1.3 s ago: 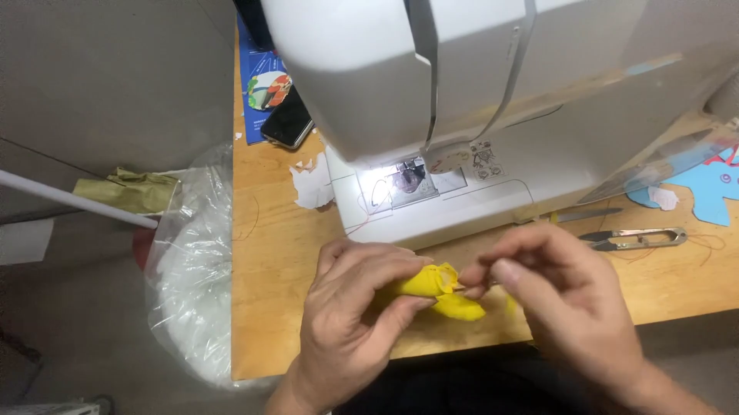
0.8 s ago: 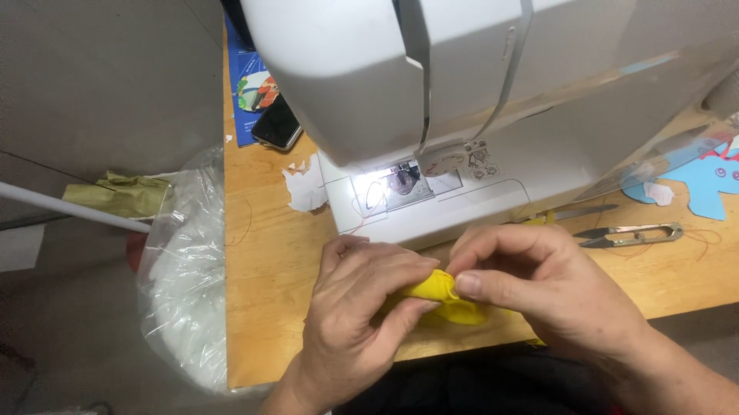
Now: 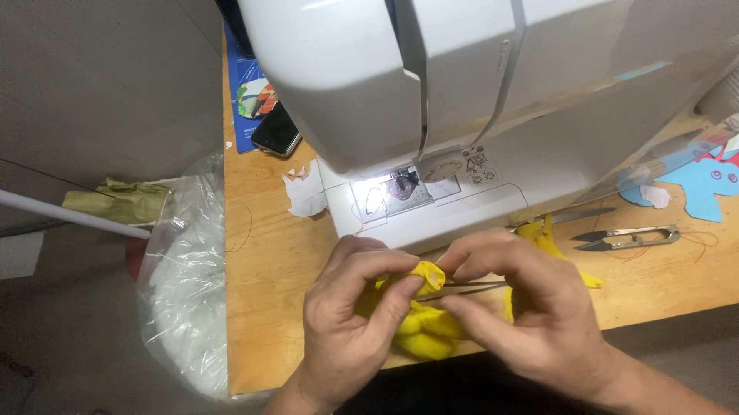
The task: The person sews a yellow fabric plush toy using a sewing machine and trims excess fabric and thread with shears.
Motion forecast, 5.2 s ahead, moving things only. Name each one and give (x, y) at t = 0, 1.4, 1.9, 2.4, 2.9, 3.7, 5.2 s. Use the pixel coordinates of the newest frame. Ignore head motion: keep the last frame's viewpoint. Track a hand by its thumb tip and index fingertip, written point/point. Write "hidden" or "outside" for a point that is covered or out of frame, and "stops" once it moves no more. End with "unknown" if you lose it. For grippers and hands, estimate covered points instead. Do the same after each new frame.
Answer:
yellow fabric plush toy: (418, 314) (436, 348) (442, 349) (430, 367) (420, 362) (425, 375) (426, 344)
torn white and orange paper scrap: (305, 191) (305, 191) (305, 191) (305, 191) (305, 191) (305, 191) (408, 231)
left hand: (417, 277)/(413, 264) (405, 319)/(407, 333) (406, 322)/(418, 327) (416, 327)/(405, 340) (405, 325)/(400, 337) (422, 362)/(413, 334) (408, 223)/(384, 241)
right hand: (446, 300)/(458, 277) (464, 321)/(452, 300) (433, 310)/(448, 315) (433, 323)/(441, 322) (430, 349)/(422, 324) (445, 349)/(438, 349) (459, 318)/(441, 308)

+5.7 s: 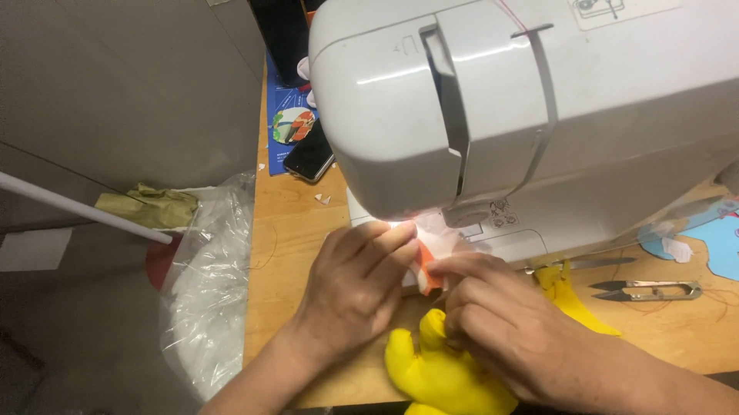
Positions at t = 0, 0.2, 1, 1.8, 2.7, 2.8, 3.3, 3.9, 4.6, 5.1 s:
yellow fabric plush toy: (448, 375) (446, 375) (455, 373) (457, 355) (455, 349) (464, 350) (467, 350) (459, 344) (466, 347) (457, 345)
torn white and orange paper scrap: (430, 254) (421, 262) (427, 264) (420, 246) (409, 200) stops
left hand: (404, 269)/(416, 247) (391, 270)/(395, 274) (422, 301)/(419, 244) (431, 268)/(413, 228) (440, 339)/(438, 302) (456, 345)/(458, 312) (466, 346)/(465, 329) (437, 327)/(433, 341) (450, 333)/(427, 349) (447, 331)/(436, 330)
right hand: (466, 341)/(463, 344) (474, 343)/(468, 349) (475, 321)/(478, 340) (477, 306)/(480, 316) (488, 330)/(492, 328) (488, 328)/(487, 330) (498, 337)/(488, 332) (484, 336)/(477, 339) (492, 343)/(494, 340) (471, 336)/(463, 339)

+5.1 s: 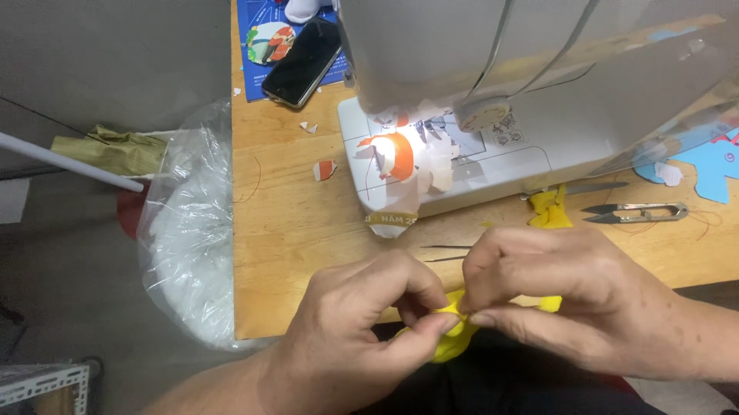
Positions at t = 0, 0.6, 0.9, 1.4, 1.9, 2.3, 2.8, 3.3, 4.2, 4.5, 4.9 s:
yellow fabric plush toy: (458, 329) (460, 331) (456, 318) (464, 315) (473, 330) (471, 310) (476, 313) (496, 322) (481, 333) (480, 331) (487, 326)
left hand: (446, 311)/(434, 313) (449, 308)/(434, 317) (462, 324)/(438, 274) (458, 305)/(443, 274) (469, 307)/(455, 294) (446, 284)/(437, 276) (456, 298)/(447, 288) (454, 314)/(477, 310) (462, 334)/(463, 307) (456, 327)/(454, 325) (473, 327)/(482, 317)
right hand: (476, 319)/(465, 321) (487, 308)/(471, 319) (486, 289)/(468, 294) (491, 285)/(470, 288) (494, 289)/(487, 304) (495, 302)/(478, 252) (508, 273)/(478, 290) (480, 285)/(489, 303) (470, 322)/(485, 316) (472, 312)/(490, 314) (469, 314)/(483, 310)

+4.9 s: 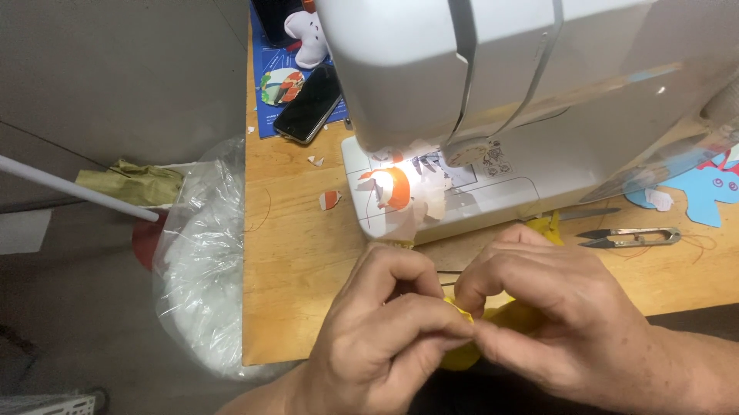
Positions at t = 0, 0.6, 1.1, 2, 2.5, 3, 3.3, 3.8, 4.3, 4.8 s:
yellow fabric plush toy: (473, 327) (463, 337) (462, 341) (463, 344) (458, 350) (457, 349) (452, 354) (446, 341) (442, 340) (377, 356)
left hand: (460, 327)/(468, 318) (443, 313)/(450, 305) (460, 322)/(447, 318) (437, 315)/(437, 323) (417, 318)/(440, 325) (424, 339)/(418, 337) (430, 344)/(418, 348) (432, 342)/(430, 312) (425, 320)/(416, 318) (358, 306)/(372, 300)
right hand: (459, 318)/(472, 315) (459, 327)/(471, 321) (461, 331)/(486, 318) (452, 331)/(464, 316) (454, 329)/(465, 327) (451, 333)/(466, 333) (450, 335)/(466, 340) (453, 331)/(470, 336) (456, 322)/(466, 328) (412, 328)/(412, 325)

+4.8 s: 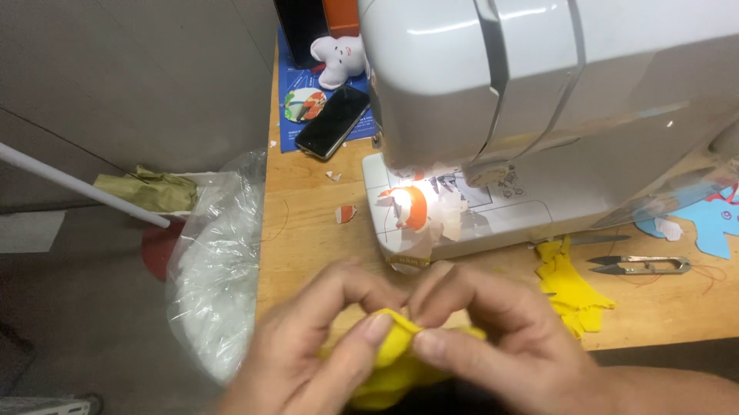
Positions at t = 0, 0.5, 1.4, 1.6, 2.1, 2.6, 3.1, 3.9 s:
yellow fabric plush toy: (395, 363) (401, 256) (388, 272) (381, 265) (379, 278) (374, 273) (417, 268) (348, 232)
torn white and orange paper scrap: (420, 211) (420, 211) (420, 211) (420, 211) (420, 211) (420, 211) (400, 207) (423, 218)
left hand: (380, 315)/(391, 312) (394, 190)/(393, 197) (426, 179)/(412, 192) (425, 181)/(410, 177) (430, 181)/(419, 156) (426, 187)/(400, 156) (419, 252)/(418, 204) (391, 215)/(397, 218)
right hand: (428, 339)/(427, 336) (424, 213)/(429, 225) (443, 204)/(451, 212) (443, 198)/(451, 213) (432, 204)/(443, 207) (451, 226)/(450, 223) (451, 252)/(431, 215) (448, 256)/(439, 214)

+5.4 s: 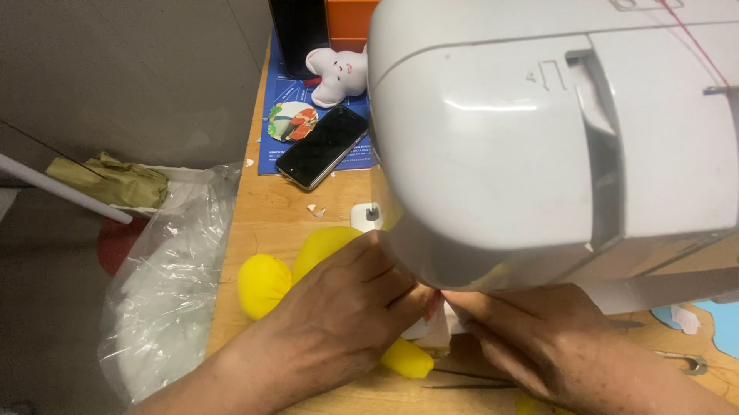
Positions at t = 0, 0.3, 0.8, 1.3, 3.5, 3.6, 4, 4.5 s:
yellow fabric plush toy: (327, 277) (326, 274) (318, 266) (313, 270) (286, 232) (286, 232) (287, 226) (304, 222)
torn white and orange paper scrap: (433, 320) (439, 316) (438, 296) (435, 297) (448, 292) (449, 292) (449, 288) (437, 272)
left hand: (396, 294)/(424, 298) (402, 297)/(423, 292) (380, 292)/(416, 278) (383, 289)/(411, 282) (403, 248)/(396, 269) (394, 244)/(394, 270) (378, 252)/(396, 275) (418, 265)/(395, 274)
right hand: (476, 334)/(440, 292) (489, 336)/(462, 303) (613, 260)/(604, 258) (517, 235)/(523, 224) unknown

